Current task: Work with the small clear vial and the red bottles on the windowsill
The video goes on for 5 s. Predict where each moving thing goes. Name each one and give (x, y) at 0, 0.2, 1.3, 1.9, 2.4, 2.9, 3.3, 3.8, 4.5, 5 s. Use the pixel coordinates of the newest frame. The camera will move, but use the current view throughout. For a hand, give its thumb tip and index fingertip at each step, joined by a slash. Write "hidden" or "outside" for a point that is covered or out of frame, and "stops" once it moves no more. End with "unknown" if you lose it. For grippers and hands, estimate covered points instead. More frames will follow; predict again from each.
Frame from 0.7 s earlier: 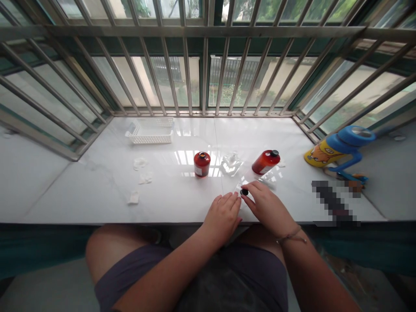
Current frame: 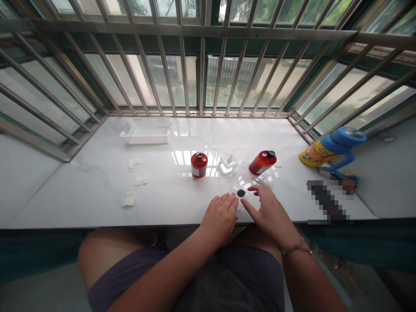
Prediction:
small black cap: (241, 192) (241, 192) (240, 193) (241, 193) (241, 193) (242, 188) (236, 172) stops
small clear square glass vial: (239, 199) (239, 200) (238, 200) (238, 200) (238, 199) (237, 194) (232, 179) stops
left hand: (236, 217)/(239, 200) (235, 216)/(239, 200) (235, 216)/(239, 200) (233, 215)/(239, 200) (233, 216)/(240, 202) (231, 221)/(239, 203) (206, 240)/(212, 233) (192, 238)/(198, 234) (202, 220)/(206, 215) (227, 203)/(233, 185)
right hand: (244, 200)/(247, 191) (245, 200)/(247, 184) (242, 197)/(242, 180) (239, 194)/(245, 179) (241, 196)/(241, 185) (242, 190)/(241, 181) (237, 175)/(235, 164) (235, 180)/(236, 166) (245, 182)/(248, 176) (231, 176)/(234, 170)

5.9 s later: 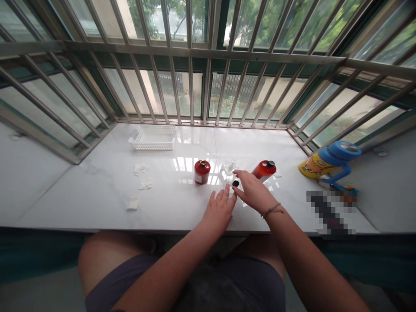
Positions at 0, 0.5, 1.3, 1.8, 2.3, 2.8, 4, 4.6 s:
small black cap: (235, 184) (236, 183) (236, 182) (236, 183) (236, 175) (204, 161) stops
left hand: (229, 213)/(235, 192) (229, 213)/(235, 192) (228, 211)/(235, 192) (229, 213)/(236, 192) (229, 213)/(236, 193) (230, 208)/(229, 195) (208, 173)/(201, 159) (204, 173)/(202, 160)
right hand: (235, 186)/(232, 174) (236, 185)/(231, 175) (233, 185)/(231, 173) (239, 186)/(229, 174) (233, 179)/(230, 171) (204, 165)/(201, 156) (206, 171)/(211, 156) (204, 167)/(202, 155)

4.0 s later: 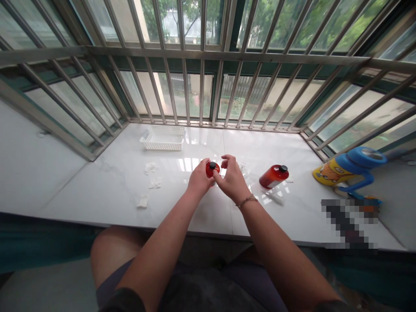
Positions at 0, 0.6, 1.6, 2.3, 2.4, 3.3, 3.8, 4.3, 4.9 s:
clear vial top: (276, 198) (276, 198) (279, 198) (261, 189) (255, 187) (252, 189) (249, 190) (250, 191) (247, 189)
left hand: (217, 175)/(210, 160) (213, 174)/(211, 161) (247, 210)/(250, 195) (245, 219)/(248, 196) (245, 220)/(247, 195) (244, 220)/(247, 196) (244, 219)/(247, 195) (244, 220)/(248, 196) (246, 222)/(247, 195)
right hand: (215, 172)/(221, 158) (213, 168)/(212, 157) (279, 202)/(279, 197) (259, 192)/(257, 185) (255, 189)/(253, 184) (255, 195)/(263, 176) (250, 196)/(260, 178) (250, 195)/(260, 180) (248, 194)/(258, 178)

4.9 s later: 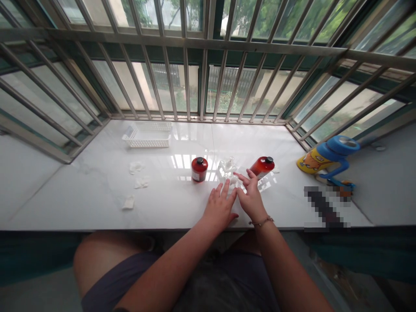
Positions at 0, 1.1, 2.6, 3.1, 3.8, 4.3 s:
small black cap: (200, 160) (200, 160) (200, 160) (199, 160) (238, 177) (239, 177)
small clear square glass vial: (232, 188) (232, 189) (250, 191) (271, 190) stops
short red bottle: (200, 170) (200, 170) (200, 170) (199, 167) (235, 183) (235, 185)
clear vial top: (236, 183) (237, 183) (254, 184) (277, 182) (280, 183) hidden
left hand: (236, 215)/(236, 189) (234, 214)/(236, 189) (219, 197)/(221, 179) (205, 173)/(196, 159) (241, 192)/(235, 173) (230, 169)/(223, 157)
right hand: (237, 188)/(246, 171) (238, 189)/(248, 174) (256, 184)/(266, 177) (278, 187)/(288, 177) (277, 181)/(277, 177) (272, 168)/(272, 160)

